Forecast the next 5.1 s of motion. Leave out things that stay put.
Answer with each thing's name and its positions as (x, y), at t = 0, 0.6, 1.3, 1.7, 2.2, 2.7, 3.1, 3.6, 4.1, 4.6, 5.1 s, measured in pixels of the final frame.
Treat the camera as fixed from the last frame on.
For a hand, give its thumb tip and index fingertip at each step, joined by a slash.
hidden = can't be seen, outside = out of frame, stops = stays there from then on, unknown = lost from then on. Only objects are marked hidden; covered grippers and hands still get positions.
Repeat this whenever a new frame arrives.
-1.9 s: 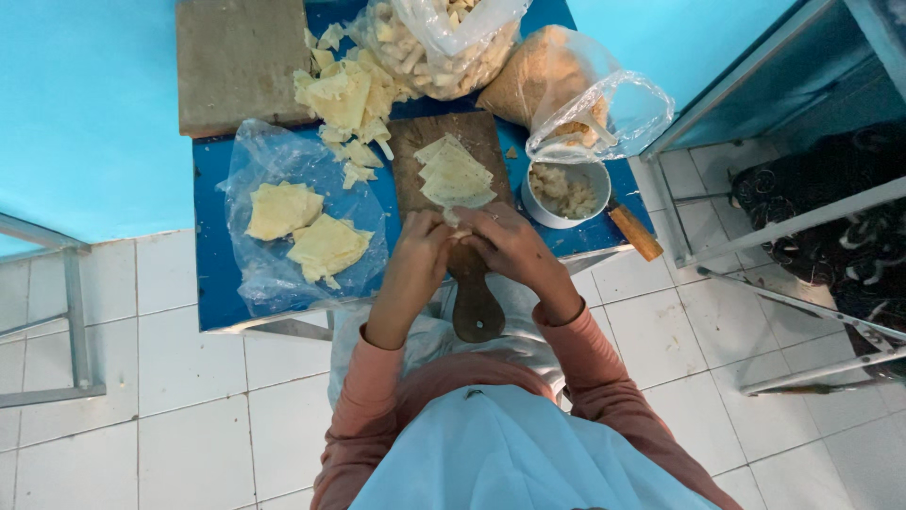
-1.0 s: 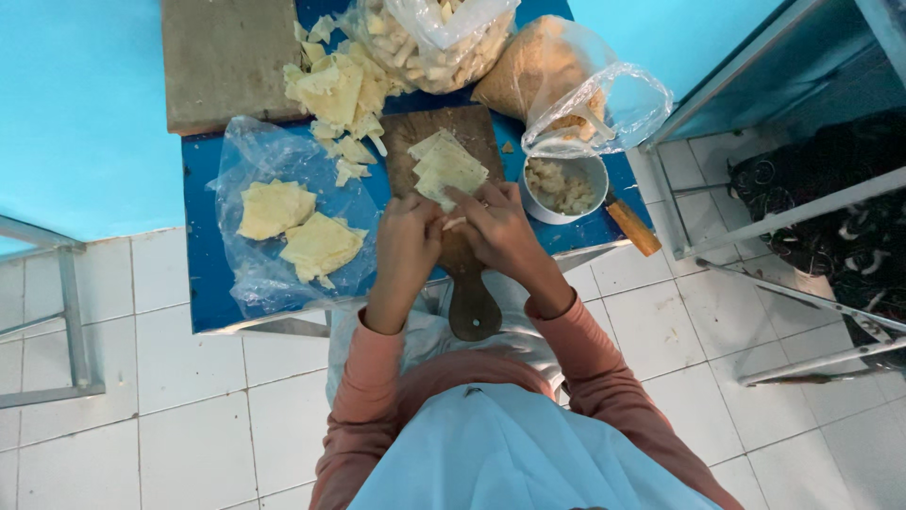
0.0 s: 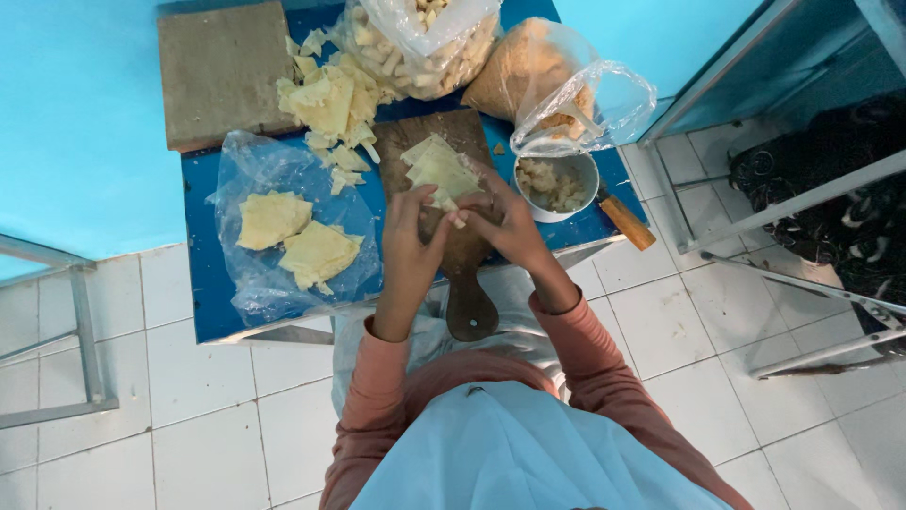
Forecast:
small rolled pastry wrapper: (453, 213) (442, 13) hidden hidden hidden hidden hidden hidden hidden hidden hidden
fan-shaped pastry wrapper: hidden (449, 176) (445, 175) (454, 205) (456, 221) stops
white plastic spoon: (582, 119) (576, 115) (570, 111) (562, 118) (578, 118) (540, 196) (476, 225) (485, 223) (534, 182) (578, 119) (578, 119)
left hand: (452, 215)/(435, 187) (435, 213)/(419, 186) (431, 188)/(415, 180) (432, 203)/(426, 202) (436, 230)/(430, 231) (425, 232)/(423, 231) (426, 229)/(424, 229) (428, 225)/(426, 227) (441, 233)/(436, 228) (446, 235)/(443, 226) (447, 237)/(447, 226)
right hand: (463, 217)/(469, 160) (528, 65)/outside (582, 123)/(587, 98) (575, 113)/(579, 86) (604, 118)/(617, 96) (588, 200)/(600, 180) (514, 236)/(517, 223) (536, 242)/(540, 242) (528, 190)/(540, 164) (472, 230)/(480, 207) (467, 249)/(460, 211)

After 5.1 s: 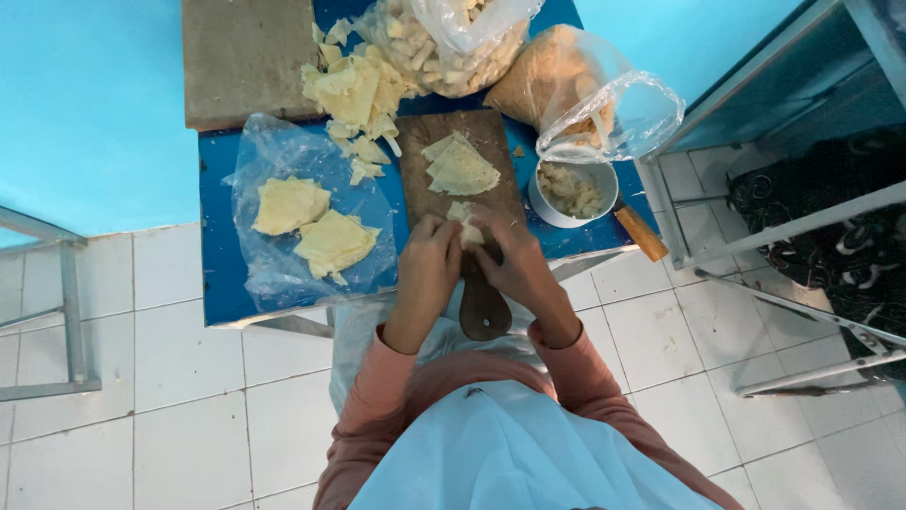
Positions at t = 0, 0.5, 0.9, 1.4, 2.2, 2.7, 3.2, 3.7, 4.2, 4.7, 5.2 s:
fan-shaped pastry wrapper: (464, 224) (460, 218) (462, 224) (459, 221) (455, 212) (455, 206) (517, 103) hidden hidden hidden hidden
fan-shaped pastry wrapper: hidden hidden hidden hidden hidden hidden (459, 165) (459, 165) (460, 162) (454, 198) (459, 212)
white plastic spoon: (600, 130) (600, 130) (600, 130) (600, 130) (600, 130) (600, 130) (593, 122) (588, 116) (579, 112) stops
left hand: (457, 237)/(458, 225) (458, 245)/(458, 234) (448, 235)/(451, 225) (451, 235)/(453, 229) (444, 217)/(444, 207) (453, 217)/(439, 190) (448, 206)/(434, 181) (435, 181)/(413, 154) (446, 160)/(433, 143) (434, 198)/(429, 173) (437, 215)/(433, 195)
right hand: (476, 249)/(474, 211) (478, 241)/(473, 209) (472, 233)/(468, 201) (472, 233)/(460, 197) (465, 212)/(455, 181) (467, 212)/(479, 161) (538, 129)/(530, 62) (582, 153)/(595, 128) (578, 122)/(595, 92) (591, 96)/(597, 73) (592, 106)/(599, 83)

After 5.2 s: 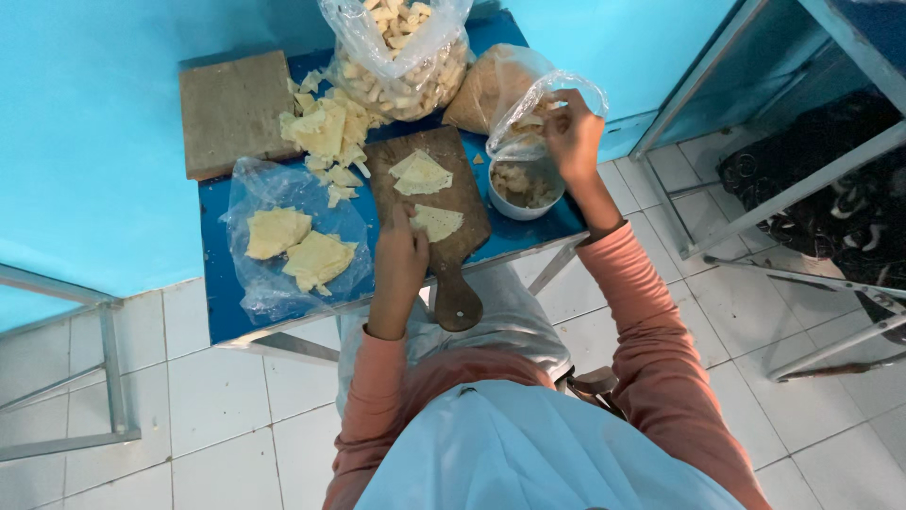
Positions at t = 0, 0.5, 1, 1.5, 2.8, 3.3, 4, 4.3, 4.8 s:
white plastic spoon: (538, 120) (563, 126) (494, 220) (463, 235) (465, 237) (465, 233) (543, 130) stops
left hand: (420, 230)/(413, 212) (421, 223)/(415, 211) (418, 241)/(410, 224) stops
right hand: (551, 112)/(552, 90) (596, 125)/(603, 111) (539, 212)/(543, 201) (499, 237)/(501, 228) (500, 243)/(502, 237) (501, 239)/(507, 228) (563, 153)/(576, 120) (451, 241)/(446, 197) (468, 240)/(473, 193)

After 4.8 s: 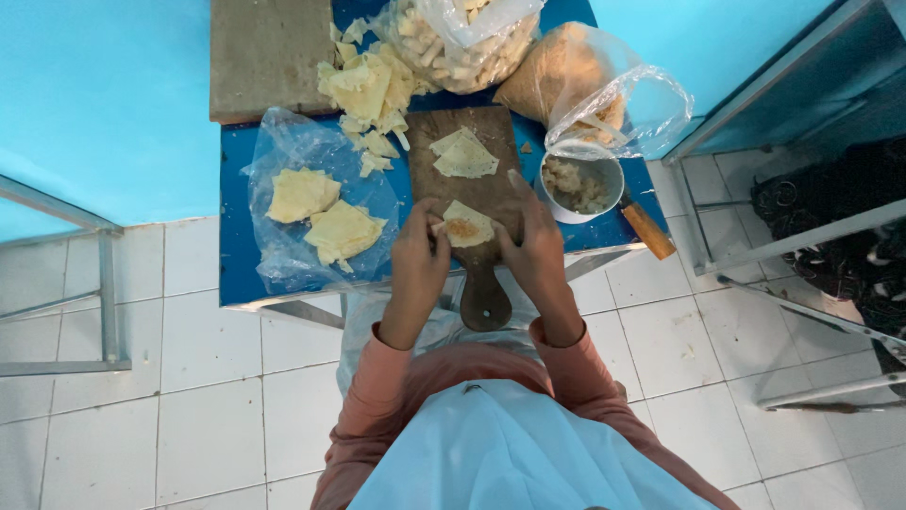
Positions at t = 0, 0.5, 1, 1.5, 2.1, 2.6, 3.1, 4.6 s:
fan-shaped pastry wrapper: (466, 225) (470, 224) (463, 217) (462, 222) (462, 219) (462, 219) (462, 220) (469, 206)
left hand: (442, 226)/(434, 201) (450, 229)/(454, 215) (456, 235)/(457, 219) (460, 249)/(459, 232) (455, 229)/(458, 221) (460, 233)/(459, 225) (450, 219)/(453, 212) (472, 215)/(460, 184)
right hand: (495, 229)/(510, 181) (489, 228)/(510, 184) (471, 239)/(476, 212) (479, 239)/(471, 209) (474, 228)/(472, 201) (475, 230)/(465, 196) (470, 218)/(460, 186) (482, 216)/(484, 165)

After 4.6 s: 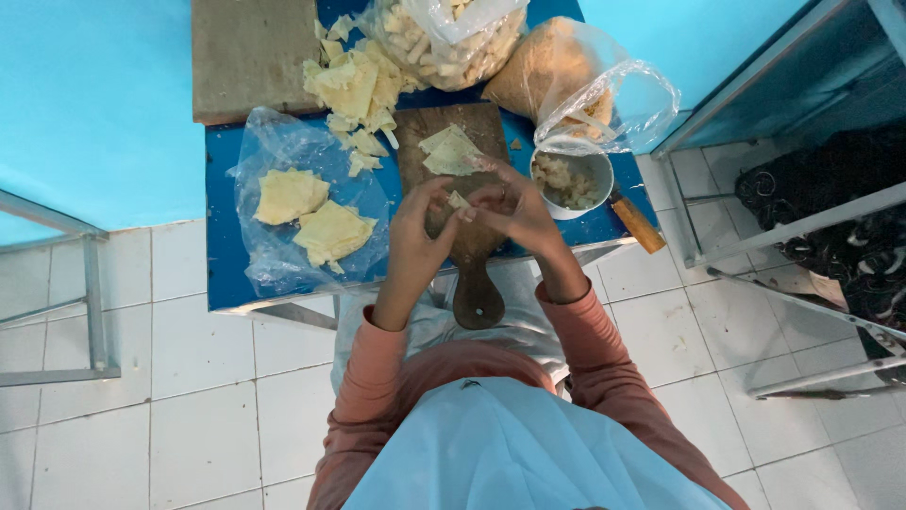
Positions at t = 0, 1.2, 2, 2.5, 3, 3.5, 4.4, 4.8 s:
fan-shaped pastry wrapper: (460, 204) (475, 237) (500, 199) hidden hidden hidden hidden hidden
fan-shaped pastry wrapper: hidden hidden (455, 151) (455, 151) (453, 152) (472, 213) (464, 226) (465, 228)
white plastic spoon: (592, 123) (592, 123) (592, 123) (580, 119) (571, 116) (572, 118) (582, 187) (491, 222)
left hand: (463, 213)/(450, 181) (474, 244)/(470, 232) (453, 206)/(448, 187) (442, 164)/(425, 151) (437, 153)/(424, 131) (454, 218)/(448, 195) (441, 230)/(434, 204) (442, 229)/(431, 201)
right hand: (473, 213)/(474, 162) (482, 246)/(515, 241) (516, 204)/(521, 142) (586, 107)/(595, 70) (587, 121)/(588, 89) (591, 96)/(591, 83) (623, 195)/(634, 182) (521, 227)/(524, 214)

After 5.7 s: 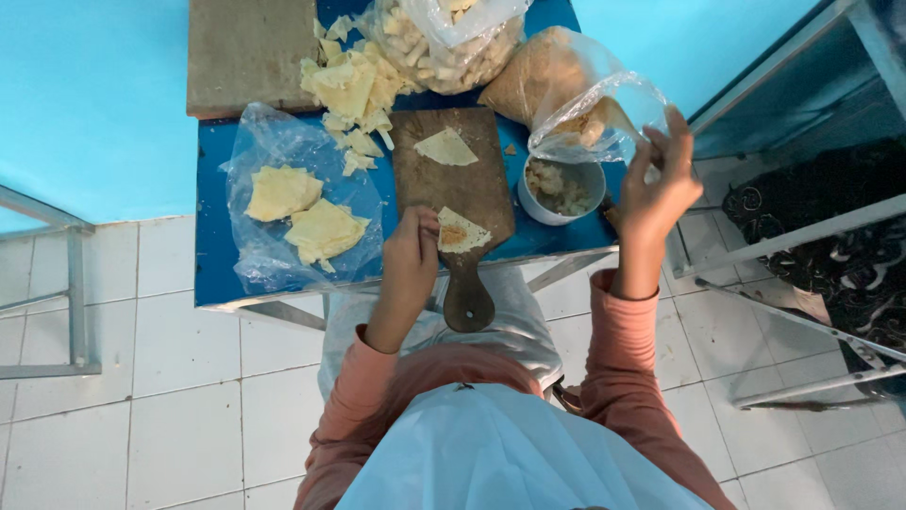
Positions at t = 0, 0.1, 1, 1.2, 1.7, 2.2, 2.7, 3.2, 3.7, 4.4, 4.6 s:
fan-shaped pastry wrapper: (460, 231) (462, 232) (460, 228) (459, 226) (458, 225) (457, 224) (456, 220) (454, 222) (448, 217) (446, 207) (449, 200)
white plastic spoon: (623, 125) (599, 126) stops
left hand: (426, 228)/(431, 216) (429, 232)/(434, 222) (451, 243)/(454, 233) (452, 242)/(453, 228) (453, 243)/(455, 233) (452, 243)/(454, 236) (447, 238)/(448, 230) (444, 230)/(446, 223) (441, 225)/(439, 210) (433, 199)/(424, 181) (438, 206)/(428, 183)
right hand: (640, 148)/(668, 114) (614, 152)/(642, 116) (479, 231)/(491, 194) (472, 237)/(480, 199) (472, 254)/(472, 214) (471, 247)/(470, 216) (466, 240)/(463, 218) (464, 225)/(456, 198) (460, 228)/(449, 203) (456, 213)/(453, 168) (460, 202)/(476, 150)

